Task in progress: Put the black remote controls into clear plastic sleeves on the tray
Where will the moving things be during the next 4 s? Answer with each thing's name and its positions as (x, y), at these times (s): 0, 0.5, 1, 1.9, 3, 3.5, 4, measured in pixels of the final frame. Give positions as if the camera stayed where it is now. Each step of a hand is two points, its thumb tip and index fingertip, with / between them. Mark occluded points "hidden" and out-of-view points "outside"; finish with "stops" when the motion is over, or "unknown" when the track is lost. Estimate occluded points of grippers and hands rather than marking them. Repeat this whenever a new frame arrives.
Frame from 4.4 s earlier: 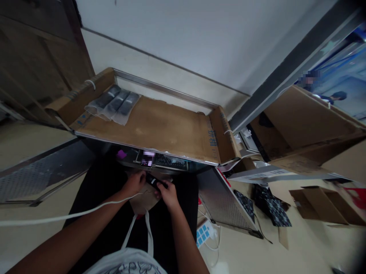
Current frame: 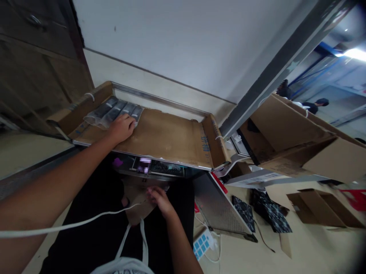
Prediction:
left hand: (134, 123)/(135, 123) (137, 126)/(130, 132) (134, 128)/(129, 134) (173, 227)/(181, 228) (167, 225)/(179, 227) (170, 226)/(179, 227) (169, 229)/(180, 228)

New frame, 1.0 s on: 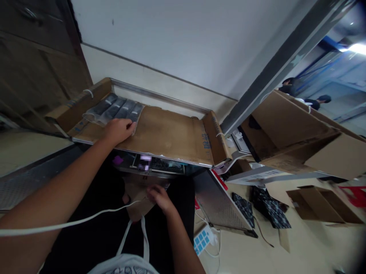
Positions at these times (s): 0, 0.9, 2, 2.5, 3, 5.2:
left hand: (134, 125)/(129, 131) (174, 223)/(182, 225) (168, 221)/(180, 224) (170, 223)/(180, 224) (169, 226)/(180, 224) (169, 223)/(179, 226)

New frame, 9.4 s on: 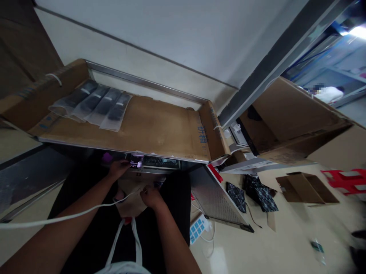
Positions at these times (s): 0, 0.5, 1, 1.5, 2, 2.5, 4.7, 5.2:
black remote control: (118, 107) (118, 107) (118, 107) (118, 107) (118, 107) (118, 107) (118, 107) (132, 113)
clear plastic sleeve: (116, 112) (116, 112) (116, 112) (116, 112) (116, 112) (116, 112) (116, 112) (131, 115)
right hand: (141, 193)/(142, 192) (141, 193)/(142, 191) (142, 193)/(142, 192) (142, 193)/(142, 191) (142, 193)/(142, 191) (141, 193)/(142, 191) (152, 173)/(147, 181) (165, 120)/(165, 126)

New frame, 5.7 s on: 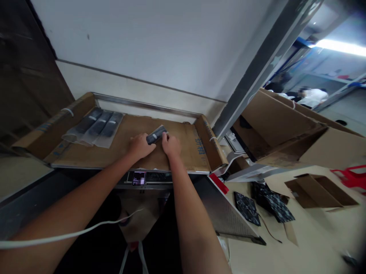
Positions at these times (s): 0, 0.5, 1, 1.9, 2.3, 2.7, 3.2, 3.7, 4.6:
black remote control: (155, 136) (161, 134) (161, 130) (152, 126) (148, 123) (148, 123) (150, 124) stops
clear plastic sleeve: (154, 137) (159, 135) (159, 132) (188, 93) (187, 143) (185, 148) stops
left hand: (153, 144)/(149, 140) (158, 145)/(156, 141) (161, 147)/(158, 135) (154, 136)/(148, 128) (151, 133)/(145, 125) (151, 134)/(145, 126) (151, 135)/(146, 127) stops
right hand: (164, 133)/(163, 139) (174, 124)/(171, 130) (173, 118)/(169, 124) (231, 76)/(211, 72) (195, 121)/(191, 125) (182, 123)/(189, 117) (170, 136)/(181, 132) (169, 137)/(180, 132) (168, 135)/(179, 130)

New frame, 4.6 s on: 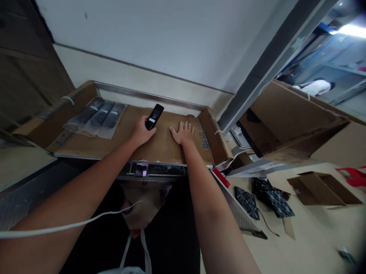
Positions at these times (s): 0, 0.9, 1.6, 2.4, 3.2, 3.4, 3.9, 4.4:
clear plastic sleeve: (188, 140) (188, 140) (186, 133) (189, 130) (192, 133) (197, 133) stops
right hand: (171, 127)/(182, 122) (174, 127)/(182, 122) (173, 130)/(181, 124) (176, 133)/(185, 128) (180, 135)/(175, 135) (179, 134)/(174, 132) (174, 128)/(176, 123) (176, 126)/(180, 123)

